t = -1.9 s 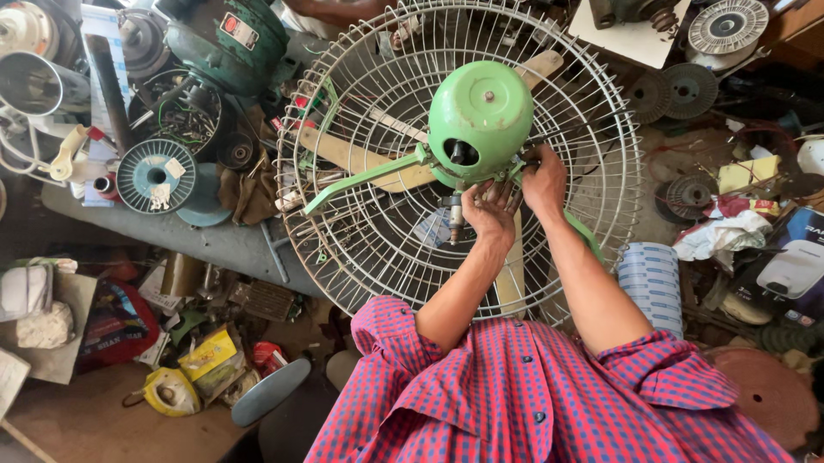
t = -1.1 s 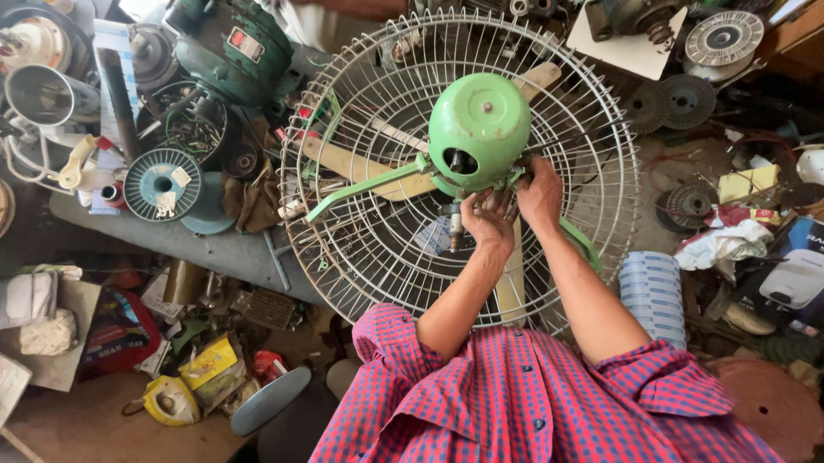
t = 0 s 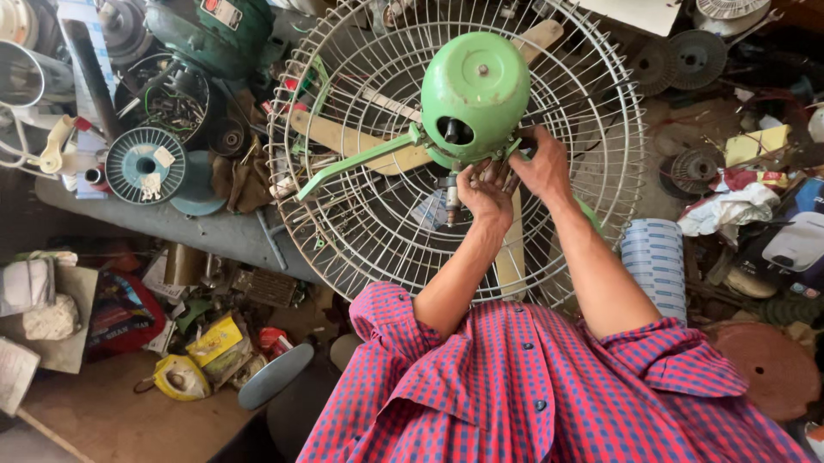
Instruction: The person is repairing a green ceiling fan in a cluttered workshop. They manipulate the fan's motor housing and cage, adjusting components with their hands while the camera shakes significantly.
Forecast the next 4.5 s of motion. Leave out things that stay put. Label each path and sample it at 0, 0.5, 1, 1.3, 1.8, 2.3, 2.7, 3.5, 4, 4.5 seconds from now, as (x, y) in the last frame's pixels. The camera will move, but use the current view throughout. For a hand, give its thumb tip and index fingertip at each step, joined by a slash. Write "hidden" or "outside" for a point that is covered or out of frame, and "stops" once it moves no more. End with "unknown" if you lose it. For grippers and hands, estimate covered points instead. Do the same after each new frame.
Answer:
left hand: (469, 167)/(488, 157) (469, 166)/(489, 159) (453, 162)/(484, 144) (455, 164)/(484, 153) (462, 161)/(474, 148) (466, 255)/(480, 236) (465, 267)/(472, 249) (458, 266)/(485, 247) (452, 269)/(488, 250) (416, 296)/(450, 285)
right hand: (513, 153)/(521, 135) (514, 148)/(521, 131) (501, 151)/(518, 135) (498, 150)/(511, 132) (494, 146)/(507, 129) (516, 167)/(514, 140) (519, 131)/(502, 152) (524, 148)/(509, 162) stops

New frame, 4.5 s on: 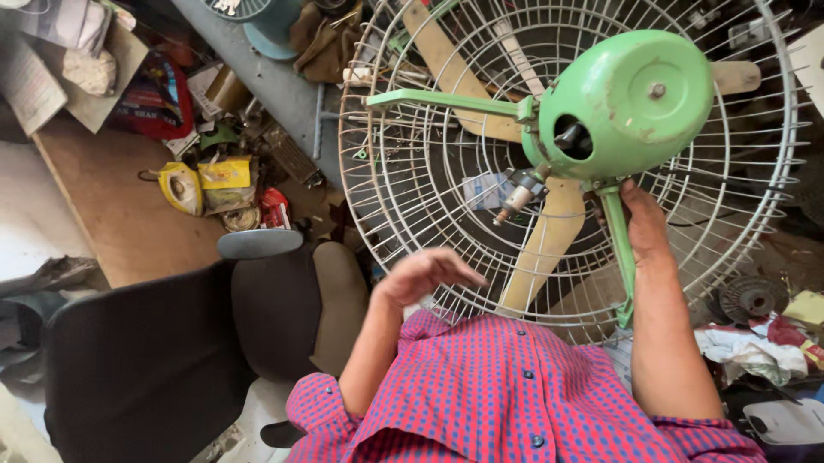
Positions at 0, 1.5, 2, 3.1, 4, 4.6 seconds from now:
green fan with wire cage: (573, 138) (567, 130) (562, 126) (567, 127) (581, 125) (609, 136)
small metal bolt: hidden hidden hidden hidden (321, 178) (523, 245)
left hand: (425, 262)/(462, 272) (355, 144)/(335, 121) (355, 144)/(317, 101) (344, 138)/(306, 104) (317, 187)/(274, 163) (515, 247)/(528, 204)
right hand: (630, 183)/(604, 192) (637, 190)/(615, 182) (630, 184)/(605, 178) (638, 186)/(612, 181) (682, 195)/(666, 196) (534, 257)/(537, 246)

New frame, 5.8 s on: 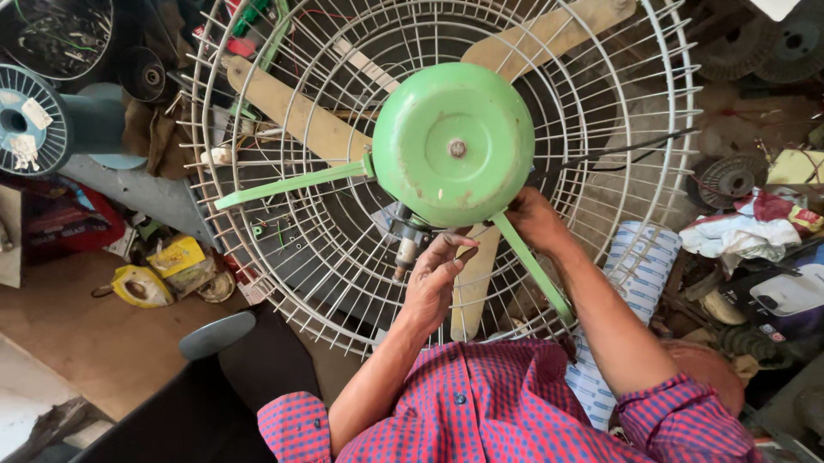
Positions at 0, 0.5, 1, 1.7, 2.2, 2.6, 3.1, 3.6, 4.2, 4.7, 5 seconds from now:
green fan with wire cage: (447, 158) (450, 160) (446, 157) (418, 171) (409, 164) (405, 158) (399, 166) stops
left hand: (461, 266)/(470, 247) (464, 262)/(473, 246) (453, 245)/(463, 232) (316, 338)/(322, 321) (243, 300)/(239, 292) (239, 278)/(226, 268) (234, 275)/(218, 254) (219, 259)/(215, 248) (245, 260)/(236, 230) (244, 276)/(250, 230) (241, 276)/(255, 229)
right hand: (494, 213)/(487, 209) (493, 214)/(488, 209) (512, 201)/(502, 189) (483, 198)/(485, 166) (487, 190)/(488, 155) (492, 176)/(488, 160) (492, 187)/(492, 159) (496, 193)/(499, 159) (502, 199)/(507, 170) (498, 205)/(502, 172) (503, 197)/(504, 173)

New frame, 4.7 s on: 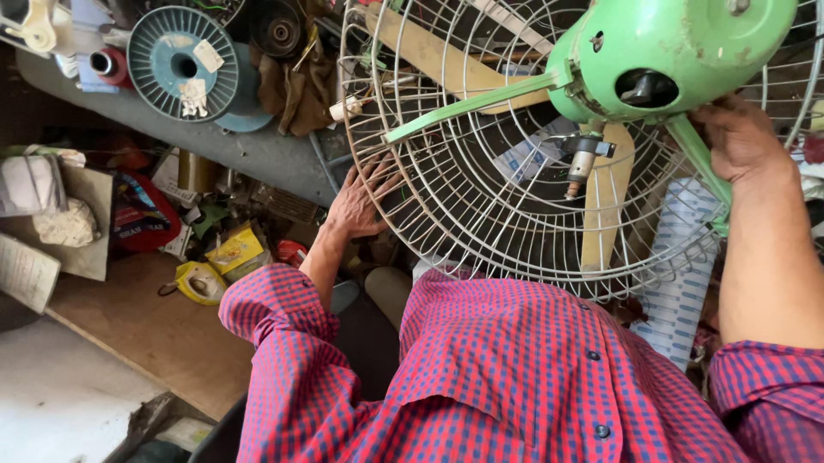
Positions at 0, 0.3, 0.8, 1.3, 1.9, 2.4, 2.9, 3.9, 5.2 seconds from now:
green fan with wire cage: (603, 78) (596, 80) (596, 84) (589, 89) (589, 92) (591, 94) (589, 95) (596, 89) (609, 32)
left hand: (390, 222)/(402, 172) (383, 224)/(401, 173) (383, 237)/(403, 189) (387, 238)/(413, 188) (388, 231)/(406, 191) (390, 218)/(405, 188) (383, 220)/(403, 188) (386, 215)/(391, 202) (380, 125)/(386, 107)
right hand: (695, 114)/(691, 84) (691, 109)/(685, 88) (688, 118)/(686, 98) (688, 122)/(684, 107) (683, 131)/(678, 110) (684, 131)/(681, 115) (682, 131)/(680, 111) (690, 124)/(687, 107) (680, 69)/(674, 50)

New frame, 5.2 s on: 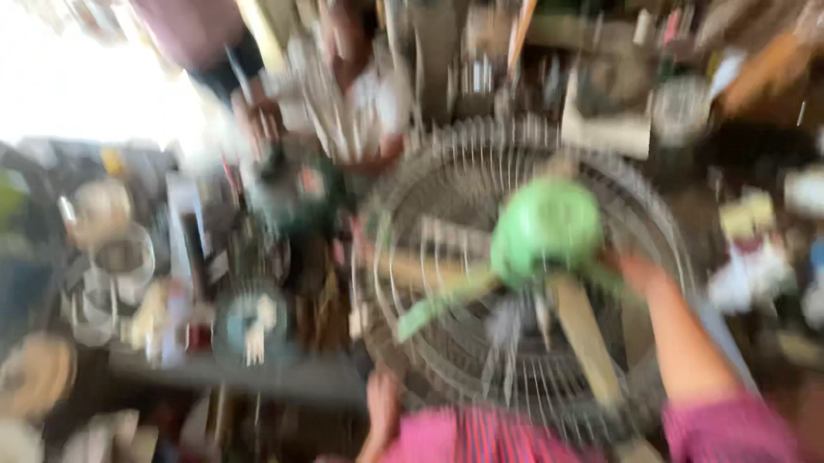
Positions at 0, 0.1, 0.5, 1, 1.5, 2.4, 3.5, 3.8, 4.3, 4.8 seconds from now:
green fan with wire cage: (530, 264) (535, 266) (530, 271) (531, 289) (539, 291) (543, 284) (564, 280) (562, 279) (561, 282) (555, 281)
left hand: (394, 366)/(397, 351) (396, 383)/(398, 363) (408, 405)/(410, 387) (414, 426)/(410, 408) (412, 435)/(414, 424) (613, 376)/(582, 346) (601, 321)/(576, 298) (600, 317)/(578, 298) (588, 314)/(579, 302) (575, 309)/(578, 299)
right hand: (586, 273)/(578, 262) (590, 266)/(583, 252) (603, 291)/(595, 286) (605, 271)/(591, 270) (599, 283)/(585, 277) (597, 273)/(583, 273) (634, 330)/(631, 307) (623, 320)/(623, 307) (627, 281)/(624, 273) (604, 292)/(614, 286)

